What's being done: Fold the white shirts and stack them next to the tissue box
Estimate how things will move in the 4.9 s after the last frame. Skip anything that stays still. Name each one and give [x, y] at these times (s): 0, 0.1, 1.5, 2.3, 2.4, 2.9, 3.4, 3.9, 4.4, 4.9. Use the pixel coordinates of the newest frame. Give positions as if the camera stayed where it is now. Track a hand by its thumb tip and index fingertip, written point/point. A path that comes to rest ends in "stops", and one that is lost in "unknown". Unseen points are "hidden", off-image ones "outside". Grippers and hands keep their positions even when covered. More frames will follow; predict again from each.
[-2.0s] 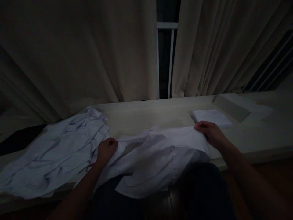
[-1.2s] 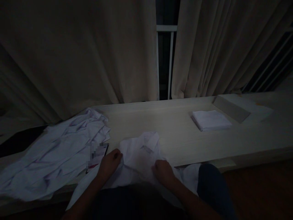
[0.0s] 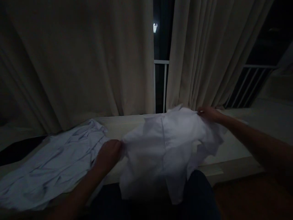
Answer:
white collared long-sleeve shirt: [158, 153] [159, 156] [167, 163] [153, 152] [153, 154] [154, 159] [153, 161] [152, 163] [153, 159] [154, 154]
right hand: [199, 113]/[199, 114] [198, 119]/[197, 120] [176, 135]/[179, 131] [170, 122]/[170, 122] [170, 125]/[169, 125] [160, 147]/[161, 142] [159, 155]/[162, 148] [158, 156]/[162, 150] [162, 144]/[164, 139] [161, 144]/[164, 139]

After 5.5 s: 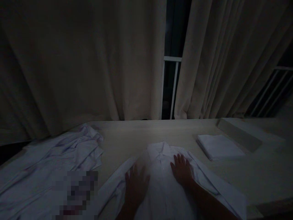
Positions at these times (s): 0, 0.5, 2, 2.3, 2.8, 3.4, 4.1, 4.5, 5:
white collared long-sleeve shirt: [161, 186] [161, 195] [160, 188] [157, 188] [159, 178] [158, 185] [159, 179] [158, 169] [157, 166]
left hand: [147, 176]/[144, 166] [147, 183]/[145, 173] [143, 147]/[143, 147] [145, 150]/[144, 152] [144, 140]/[144, 138] [145, 148]/[145, 146] [148, 146]/[149, 142] [148, 143]/[147, 143] [146, 142]/[146, 143]
right hand: [173, 164]/[175, 156] [159, 159]/[158, 153] [174, 151]/[173, 152] [170, 154]/[170, 152] [177, 141]/[174, 137] [167, 149]/[165, 145] [165, 143]/[164, 141] [167, 141]/[166, 139] [164, 140]/[164, 143]

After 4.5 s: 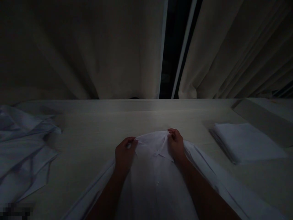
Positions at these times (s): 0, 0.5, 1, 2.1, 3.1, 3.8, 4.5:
left hand: [136, 140]/[135, 139] [134, 139]/[135, 139] [135, 139]/[131, 134] [151, 148]/[150, 151] [150, 148]/[151, 145] [137, 140]/[135, 138] [135, 139]/[134, 138]
right hand: [169, 136]/[168, 132] [164, 134]/[164, 139] [165, 137]/[164, 132] [161, 140]/[160, 140] [168, 136]/[167, 130] [168, 134]/[169, 130] [173, 140]/[171, 139]

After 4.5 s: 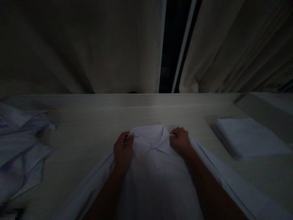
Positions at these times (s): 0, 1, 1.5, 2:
white collared long-sleeve shirt: [155, 180] [154, 181] [154, 183] [153, 190]
left hand: [133, 136]/[133, 135] [128, 145]/[125, 146] [127, 139]/[126, 141] [127, 137]/[126, 138]

